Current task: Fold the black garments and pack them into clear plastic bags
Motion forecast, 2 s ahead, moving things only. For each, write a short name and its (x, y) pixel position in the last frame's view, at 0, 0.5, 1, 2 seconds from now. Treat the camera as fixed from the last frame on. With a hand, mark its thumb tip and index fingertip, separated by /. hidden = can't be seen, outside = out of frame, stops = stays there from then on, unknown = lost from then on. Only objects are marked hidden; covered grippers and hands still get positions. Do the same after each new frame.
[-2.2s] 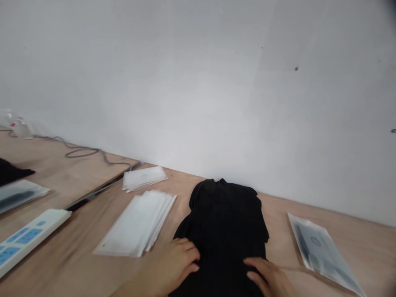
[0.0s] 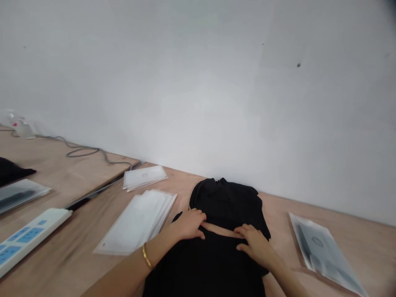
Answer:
black garment: (209, 266) (213, 265) (219, 291) (223, 261)
left hand: (205, 237)/(206, 224) (199, 232)/(202, 227) (182, 277)/(183, 267) (187, 233)/(181, 227)
right hand: (242, 243)/(236, 235) (259, 247)/(256, 246) (266, 290)/(262, 279) (207, 277)/(211, 244)

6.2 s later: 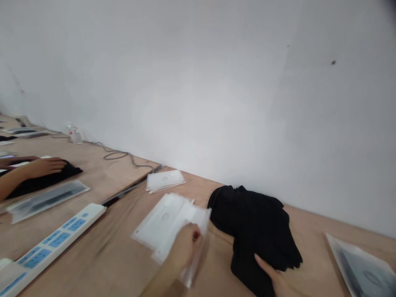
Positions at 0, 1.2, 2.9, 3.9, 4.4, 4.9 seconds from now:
black garment: hidden (249, 271) (234, 265) (234, 267) (371, 265) (388, 281)
clear plastic bag with logo: (183, 239) (213, 245) (232, 262) (231, 264) (374, 266) (391, 283)
left hand: (197, 237)/(199, 240) (230, 253)/(234, 261) (202, 289)/(203, 296) (233, 289)/(235, 254) unknown

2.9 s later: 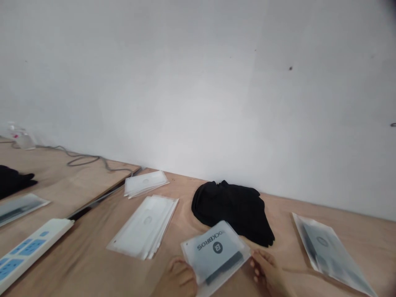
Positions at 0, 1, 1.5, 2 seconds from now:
black garment: (218, 257) (218, 258) (321, 233) (332, 242)
clear plastic bag with logo: (215, 254) (215, 256) (323, 233) (333, 243)
left hand: (188, 286)/(189, 293) (217, 278)/(218, 246) unknown
right hand: (250, 249)/(251, 260) (228, 247)/(232, 232) (335, 251)/(333, 255) (282, 240)/(278, 235)

